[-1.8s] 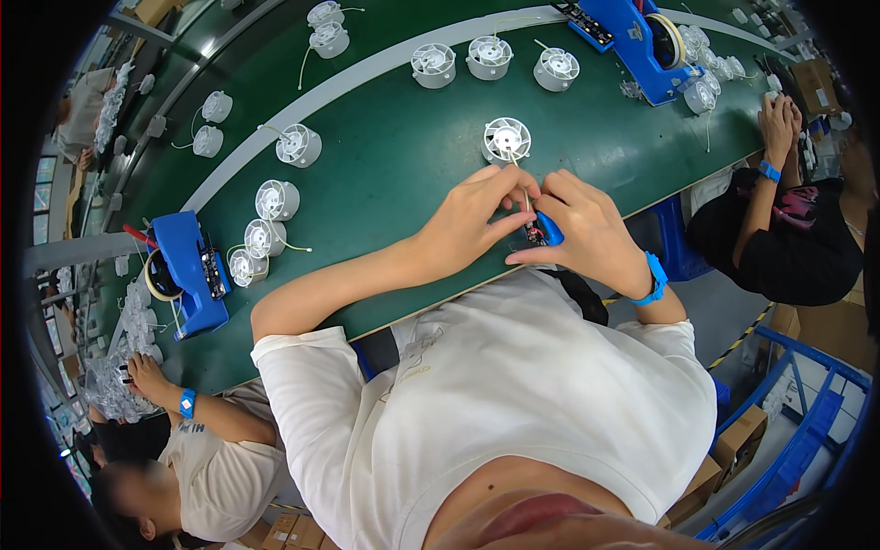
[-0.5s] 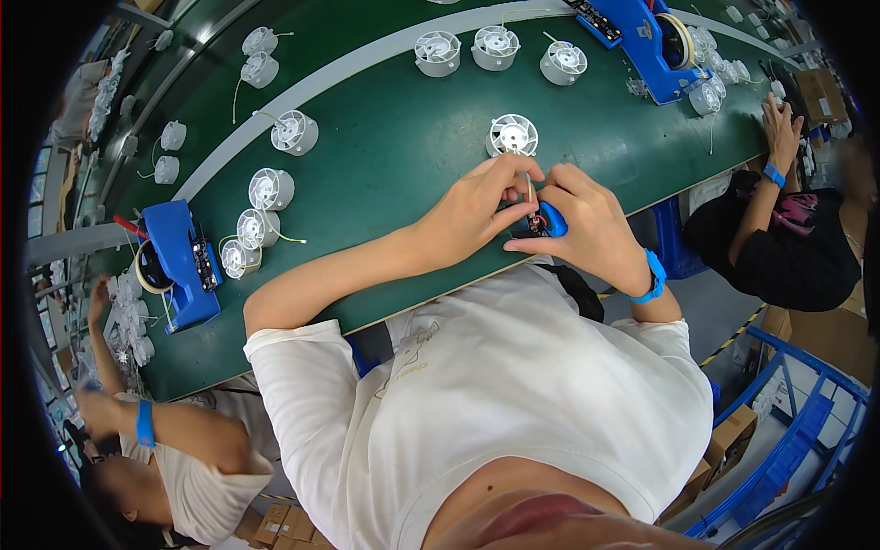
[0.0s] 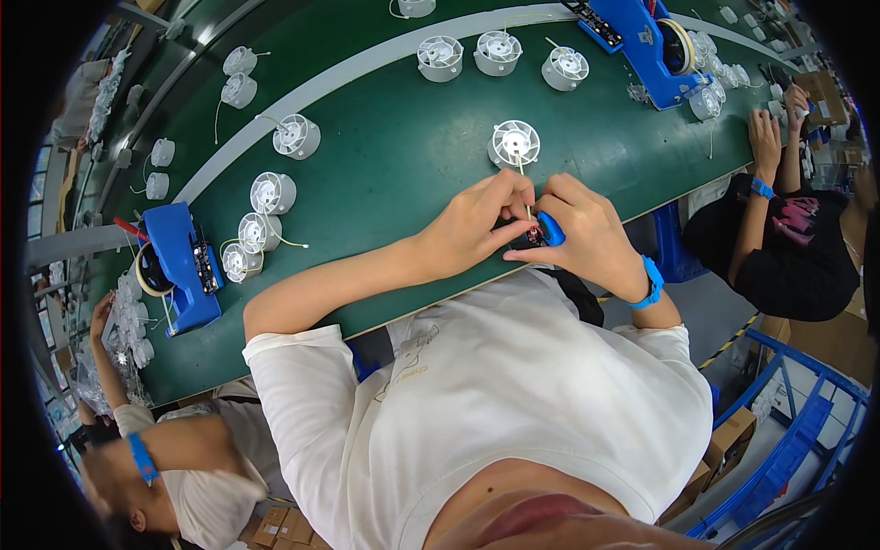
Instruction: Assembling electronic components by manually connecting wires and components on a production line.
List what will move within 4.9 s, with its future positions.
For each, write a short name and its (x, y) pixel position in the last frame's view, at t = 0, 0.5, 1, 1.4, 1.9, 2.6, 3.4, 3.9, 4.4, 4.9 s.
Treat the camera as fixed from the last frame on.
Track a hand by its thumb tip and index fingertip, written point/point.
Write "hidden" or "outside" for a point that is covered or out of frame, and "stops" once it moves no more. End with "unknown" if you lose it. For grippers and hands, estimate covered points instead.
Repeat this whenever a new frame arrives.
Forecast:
blue battery tester with circuit board: (543, 231) (563, 159) (556, 142) (548, 166) (513, 102) (644, 119) (660, 116) (759, 172) (659, 180) (571, 194)
small white fan with wire: (513, 144) (515, 144) (425, 184) (423, 335) (375, 124) (521, 340) (469, 202) (808, 341) (723, 272) (398, 266)
small white fan with wire: hidden outside outside outside outside (376, 105) (374, 114) (380, 110) (379, 111) (379, 130)
small white fan with wire: (415, 5) (415, 5) (415, 5) hidden hidden (319, 174) hidden hidden hidden hidden
left hand: (527, 231)/(524, 195) (462, 176)/(452, 138) (355, 76)/(323, 35) (378, 11)/outside (329, 3)/outside (383, 132)/(347, 98) (381, 142)/(352, 104) (385, 139)/(357, 100) (383, 135)/(356, 97) (375, 154)/(361, 103)
right hand: (519, 251)/(541, 213) (525, 173)/(539, 124) (521, 222)/(502, 121) (495, 262)/(429, 174) (456, 111)/(440, 37) (633, 253)/(517, 164) (497, 132)/(517, 33) (689, 294)/(739, 119) (569, 219)/(605, 99) (531, 260)/(517, 165)

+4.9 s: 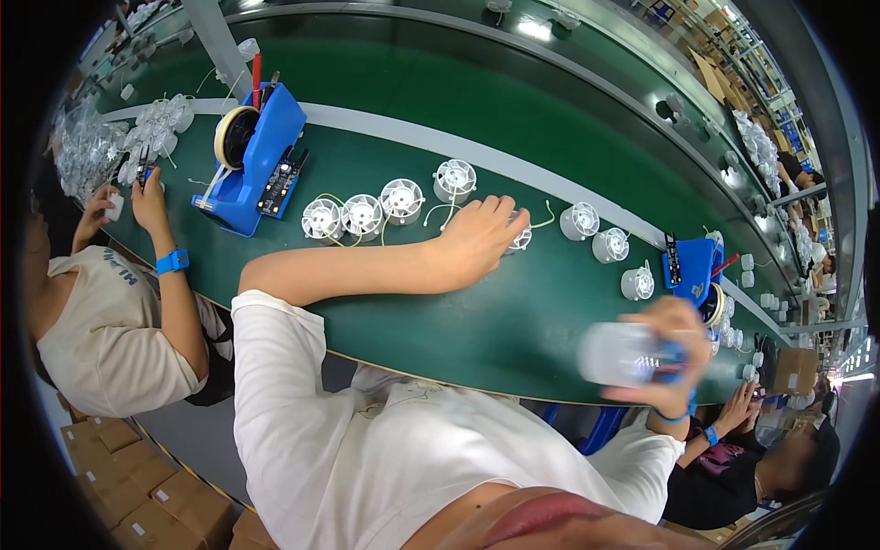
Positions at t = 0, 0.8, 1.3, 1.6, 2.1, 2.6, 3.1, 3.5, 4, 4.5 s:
blue battery tester with circuit board: (667, 362) (599, 344) (610, 320) (610, 311) (595, 309) (603, 316) (619, 384) (599, 348) (580, 354) (574, 337)
small white fan with wire: (616, 353) (563, 332) (588, 305) (599, 291) (590, 294) (593, 278) (662, 180) (559, 81) (564, 65) (564, 65)
small white fan with wire: hidden (703, 220) (703, 220) (703, 220) (703, 220) (703, 220) (703, 220) (703, 220) (703, 220) (663, 199)
left hand: (493, 246)/(522, 206) (501, 246)/(538, 185) (506, 240)/(544, 164) (519, 233)/(551, 149) (535, 327)/(590, 225) (525, 299)/(555, 252) (533, 160)/(538, 115) (521, 85)/(513, 59) (558, 103)/(545, 97) (597, 151)/(591, 161)
right hand: (622, 389)/(645, 334) (568, 356)/(592, 314) (570, 342)/(602, 278) (602, 327)/(612, 278) (542, 323)/(567, 268) (563, 334)/(583, 299) (598, 426)/(592, 401) (574, 388)/(573, 361) (559, 389)/(557, 364) (552, 370)/(551, 348)

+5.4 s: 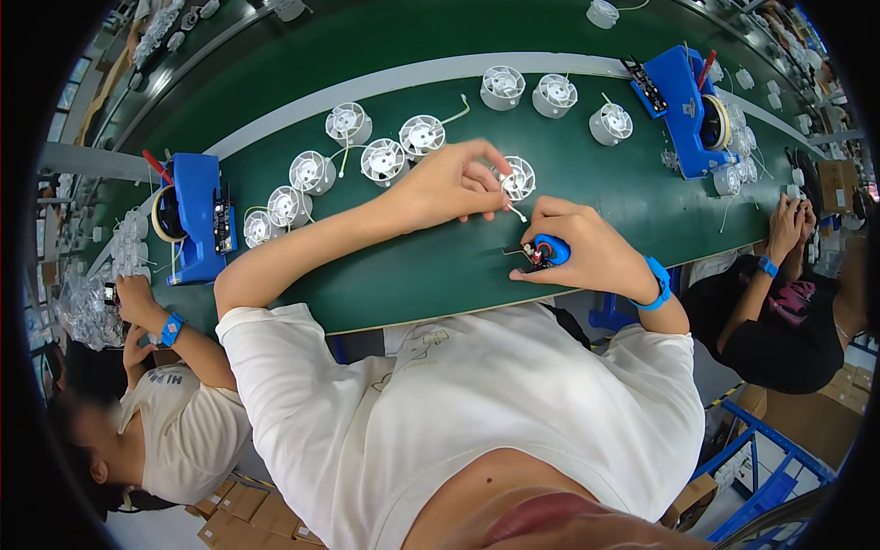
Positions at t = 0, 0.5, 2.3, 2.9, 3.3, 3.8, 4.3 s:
blue battery tester with circuit board: (546, 252) (530, 256) (528, 249) (530, 250) (537, 246) (544, 190) (651, 208)
small white fan with wire: (514, 179) (508, 183) (506, 178) (505, 179) (507, 176) (499, 178) (586, 218)
left hand: (505, 203)/(505, 186) (504, 232)/(491, 206) (513, 231)/(489, 207) (513, 240)/(498, 215) (512, 234)/(500, 206) (469, 215)/(475, 177) (467, 214)/(473, 171)
right hand: (523, 281)/(533, 249) (512, 267)/(522, 233) (513, 261)/(523, 228) (506, 271)/(525, 230) (513, 266)/(530, 225) (511, 208)/(517, 154) (587, 236)/(601, 183)

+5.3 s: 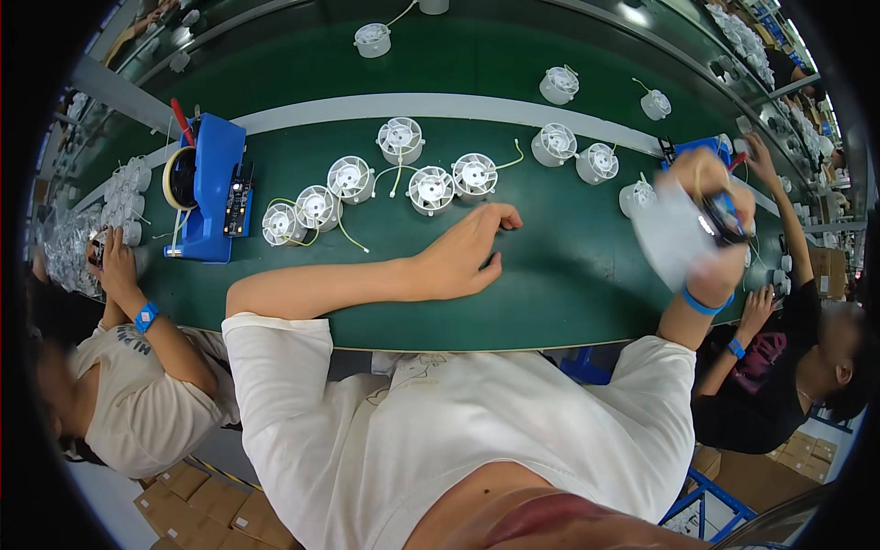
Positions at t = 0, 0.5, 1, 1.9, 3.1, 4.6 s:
blue battery tester with circuit board: (723, 217) (706, 269) (724, 291) (750, 330) (626, 240) (619, 265)
small white fan with wire: (677, 236) (681, 278) (792, 319) (693, 325) (558, 232) outside
small white fan with wire: (656, 104) (656, 104) (656, 104) (656, 104) (656, 104) (410, 52)
left hand: (496, 257)/(513, 223) (495, 254)/(513, 219) (497, 251)/(514, 216) (495, 255)/(522, 187) (531, 262)/(558, 179) (427, 60)/(415, 35)
right hand: (660, 258)/(653, 188) (626, 306)/(639, 214) (630, 330)/(647, 239) (634, 350)/(636, 290) (572, 278)/(585, 219) (618, 329)/(586, 289)

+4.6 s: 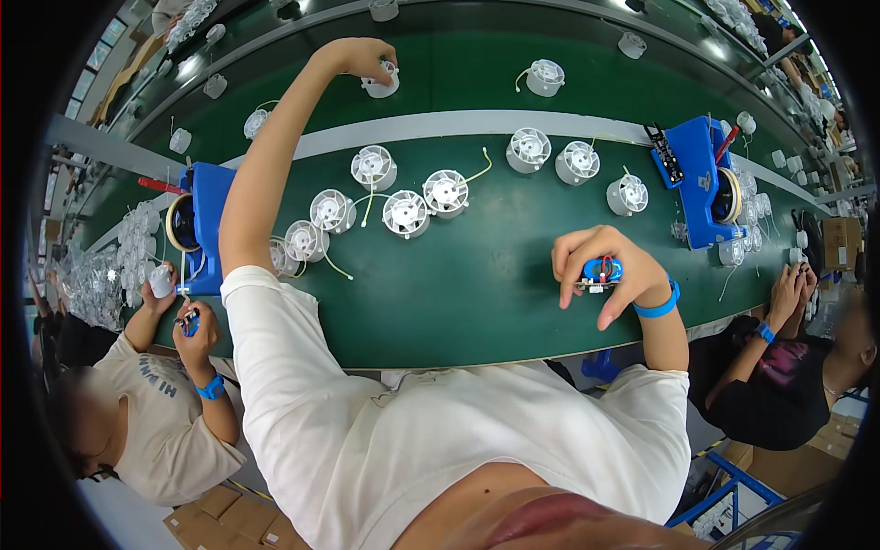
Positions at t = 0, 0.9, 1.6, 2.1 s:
blue battery tester with circuit board: (600, 274) (521, 231) (468, 199) (479, 189)
small white fan with wire: (381, 78) (463, 128) stops
left hand: (399, 83)/(387, 59) (452, 160)/(427, 141) (454, 163)/(436, 155) (468, 168)/(466, 161)
right hand: (601, 342)/(568, 301) (502, 284)/(501, 253) (450, 233)/(473, 186) (453, 222)/(477, 173)

